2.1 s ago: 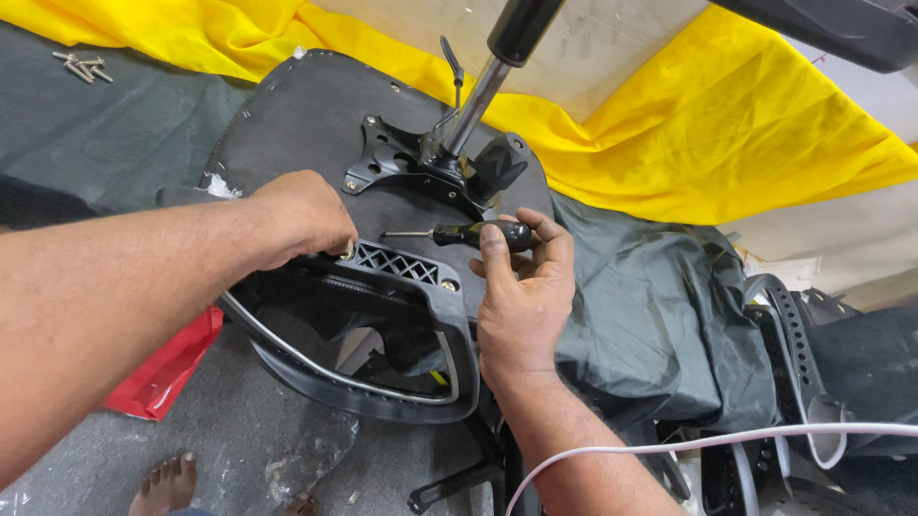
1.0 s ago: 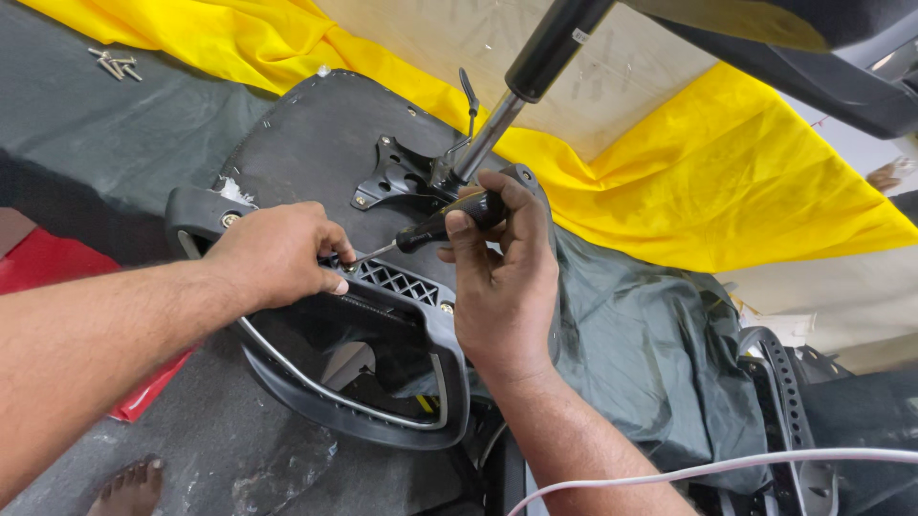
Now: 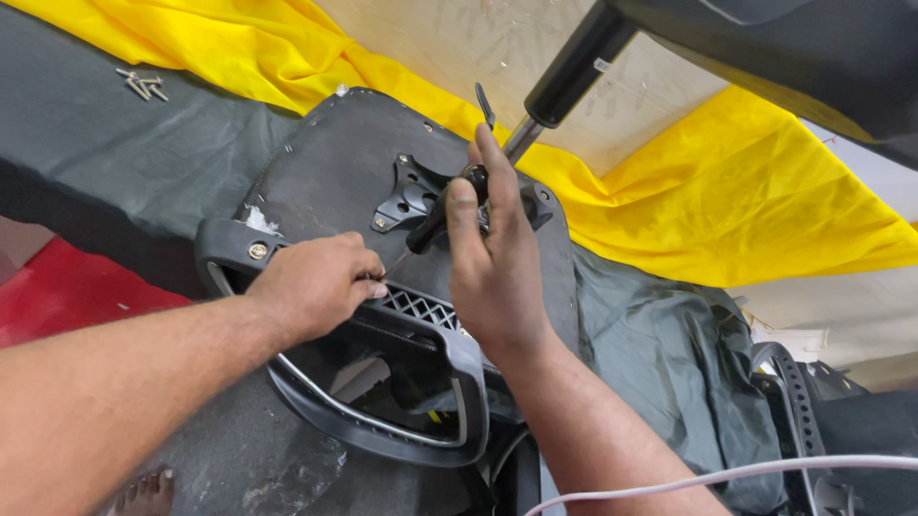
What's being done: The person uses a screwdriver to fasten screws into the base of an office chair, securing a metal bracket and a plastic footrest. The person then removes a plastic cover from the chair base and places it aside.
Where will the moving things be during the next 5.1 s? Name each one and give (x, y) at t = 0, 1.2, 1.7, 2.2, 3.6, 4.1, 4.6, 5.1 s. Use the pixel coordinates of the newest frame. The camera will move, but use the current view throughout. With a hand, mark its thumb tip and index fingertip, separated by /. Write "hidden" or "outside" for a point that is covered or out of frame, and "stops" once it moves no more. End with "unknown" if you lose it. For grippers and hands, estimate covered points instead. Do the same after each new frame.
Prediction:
black-handled screwdriver: (435, 222) (397, 188) (378, 176) (412, 209) (405, 214) (407, 213) (380, 205) (401, 212)
brass-coloured screw: hidden hidden (303, 226) (333, 271) (339, 269) (331, 252) (311, 241) (314, 248)
left hand: (384, 290)/(377, 281) (370, 280)/(369, 276) (365, 267)/(379, 276) (379, 283)/(387, 284) (316, 341)/(341, 282) (315, 328)/(338, 271) (298, 323)/(356, 270) (297, 315)/(354, 266)
right hand: (451, 185)/(471, 137) (416, 183)/(445, 125) (387, 168)/(438, 115) (438, 201)/(449, 147) (422, 210)/(440, 150) (421, 187)/(462, 157) (390, 185)/(423, 152) (417, 209)/(448, 162)

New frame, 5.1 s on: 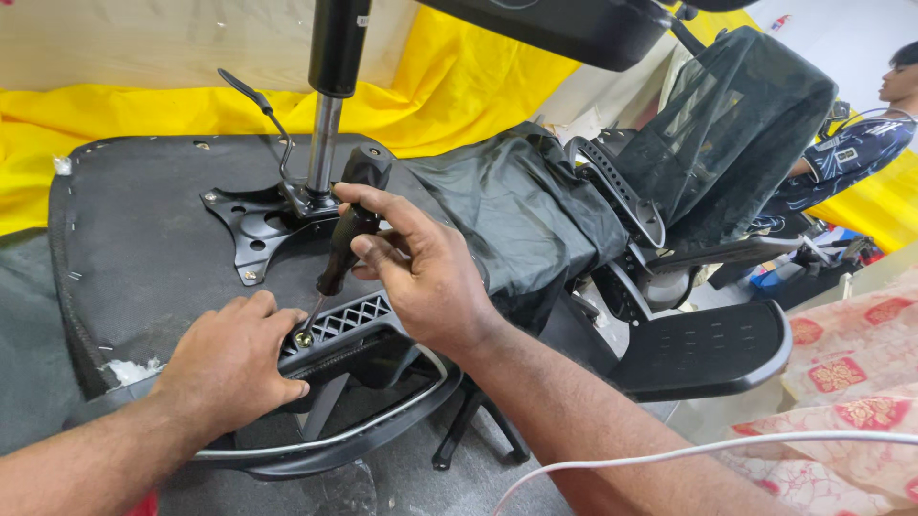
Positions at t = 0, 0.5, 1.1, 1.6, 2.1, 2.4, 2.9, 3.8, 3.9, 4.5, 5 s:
black-handled screwdriver: (341, 255) (353, 261) (335, 268) (337, 263) (331, 266) (306, 269) (347, 277) (331, 262) (336, 255) (324, 242) (319, 236)
brass-coloured screw: (304, 338) (296, 343) (296, 345) (296, 347) (290, 349) (281, 357) (334, 352) hidden hidden (341, 315) (340, 311)
left hand: (301, 390)/(304, 317) (297, 395)/(304, 320) (297, 395)/(304, 320) (299, 400)/(303, 328) (303, 397)/(308, 323) (313, 394)/(307, 329) (347, 356)/(326, 327) (342, 322)/(313, 314) (342, 327)/(316, 318) (334, 362)/(298, 314) (345, 362)/(305, 309)
right hand: (354, 243)/(342, 187) (365, 247)/(372, 195) (354, 279)/(339, 204) (340, 271)/(344, 199) (333, 270)/(337, 194) (311, 278)/(306, 200) (358, 251)/(339, 201) (329, 243)/(294, 206) (335, 238)/(302, 199) (321, 216)/(290, 173) (315, 211)/(283, 168)

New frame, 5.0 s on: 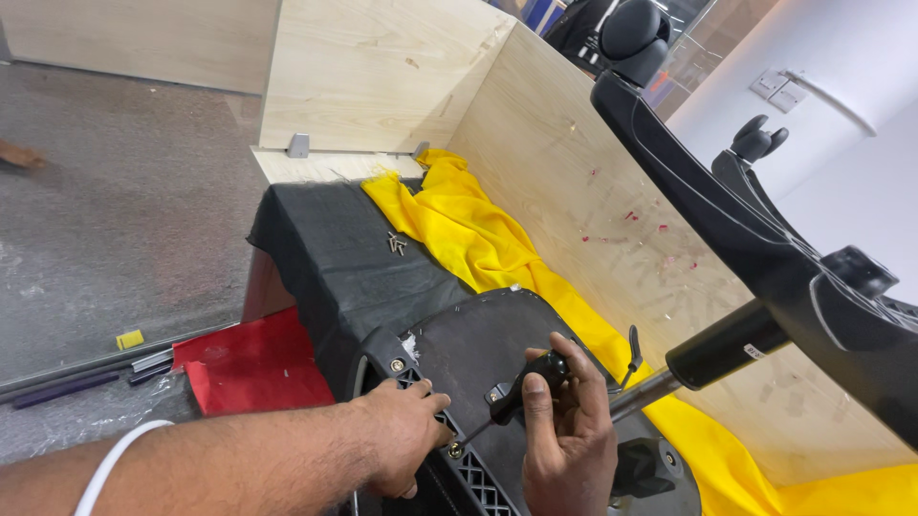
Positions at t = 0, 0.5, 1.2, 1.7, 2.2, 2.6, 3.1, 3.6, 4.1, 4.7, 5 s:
black-handled screwdriver: (516, 397) (512, 387) (520, 394) (514, 394) (515, 390) (517, 397) (503, 391) (497, 399) (483, 372) (480, 368) (461, 337)
brass-coloured screw: (455, 449) (452, 444) (457, 449) (452, 449) (455, 446) (455, 447) (438, 448) (429, 457) (417, 433) (415, 416) hidden
left hand: (407, 497)/(451, 439) (409, 466)/(446, 423) (399, 477)/(438, 425) (401, 479)/(431, 429) (402, 485)/(438, 427) (402, 478)/(442, 421) (410, 457)/(424, 413) (397, 465)/(418, 416) (386, 438)/(417, 399) (389, 417)/(428, 387) (405, 414)/(421, 404)
right hand: (536, 382)/(556, 344) (542, 380)/(549, 333) (554, 382)/(562, 338) (541, 377)/(557, 339) (534, 377)/(557, 339) (549, 386)/(561, 341) (525, 383)/(546, 344) (506, 388)/(546, 361) (502, 374)/(550, 349) (487, 354)/(557, 361) (481, 330)/(522, 316)

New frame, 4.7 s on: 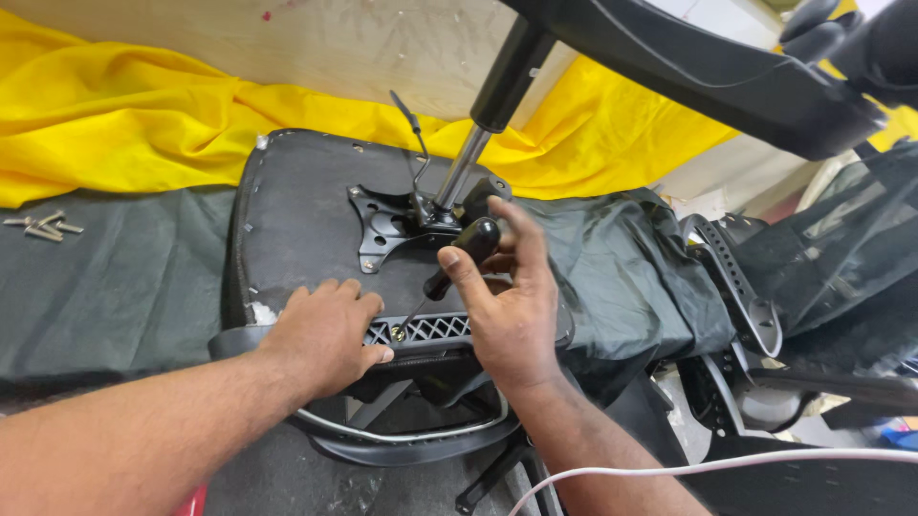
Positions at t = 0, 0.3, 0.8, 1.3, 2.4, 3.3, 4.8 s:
black-handled screwdriver: (449, 269) (424, 270) (421, 273) (408, 271) (340, 220) (270, 228) (350, 225)
office chair seat with wheeled base: (387, 241) (387, 241) (387, 241) (387, 241) (392, 244) (389, 250) (554, 256)
left hand: (389, 357)/(377, 307) (394, 341)/(387, 321) (381, 337)/(384, 320) (386, 338)/(379, 317) (305, 251)/(303, 248) (257, 259)/(246, 262) (357, 257)/(361, 286)
right hand: (445, 256)/(491, 208) (439, 251)/(442, 203) (409, 265)/(446, 240) (397, 262)/(430, 226) (441, 149)/(483, 152) (454, 117)/(454, 129) outside/(680, 47)

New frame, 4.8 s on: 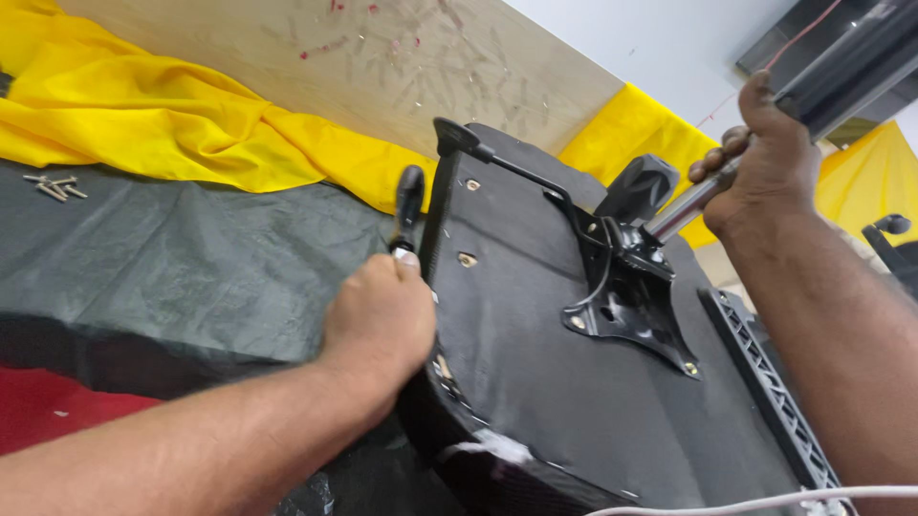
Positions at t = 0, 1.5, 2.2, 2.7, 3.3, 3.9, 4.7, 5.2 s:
black-handled screwdriver: (407, 222) (371, 315) (330, 287) (395, 361) (603, 349) (764, 389) (807, 389) (811, 402)
office chair seat with wheeled base: (595, 315) (527, 287) (516, 294) (500, 278) stops
black plastic loop armrest: (786, 388) (786, 388) (786, 388) (786, 388) (786, 388) (786, 388) (786, 388) (824, 404)
left hand: (407, 250)/(402, 286) (370, 325)/(383, 357) (315, 316)/(317, 347) (404, 425)/(396, 439) (542, 350)/(540, 351) (711, 394)/(701, 395) (782, 409)/(785, 417) (787, 423)/(788, 429)
right hand: (755, 77)/(752, 122) (534, 107)/(563, 100) (508, 182)/(524, 192) (397, 359)/(414, 351) (602, 345)/(587, 358) (761, 387)/(745, 388) (809, 414)/(789, 413) (831, 440)/(847, 422)

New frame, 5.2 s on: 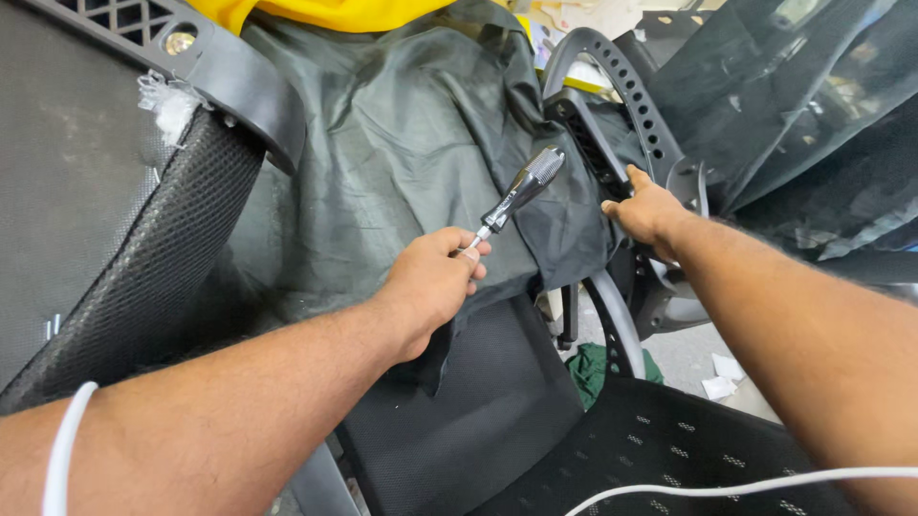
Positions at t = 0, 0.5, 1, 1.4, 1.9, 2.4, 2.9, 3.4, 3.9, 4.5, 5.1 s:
black-handled screwdriver: (512, 201) (500, 218) (503, 208) (323, 273) hidden hidden hidden hidden hidden outside outside
office chair seat with wheeled base: (86, 186) (86, 186) (86, 186) (86, 186) (86, 186) (86, 186) (86, 186) (86, 186) (92, 133) (45, 169) (46, 150)
black plastic loop armrest: (624, 136) (625, 155) (663, 121) (485, 219) outside outside outside outside outside outside outside
left hand: (475, 253)/(487, 255) (463, 268)/(475, 270) (447, 275)/(467, 279) (248, 385)/(294, 402) unknown
right hand: (601, 205)/(630, 165) (594, 185)/(607, 179) (702, 126)/(687, 142) (533, 256)/(524, 281) outside outside unknown

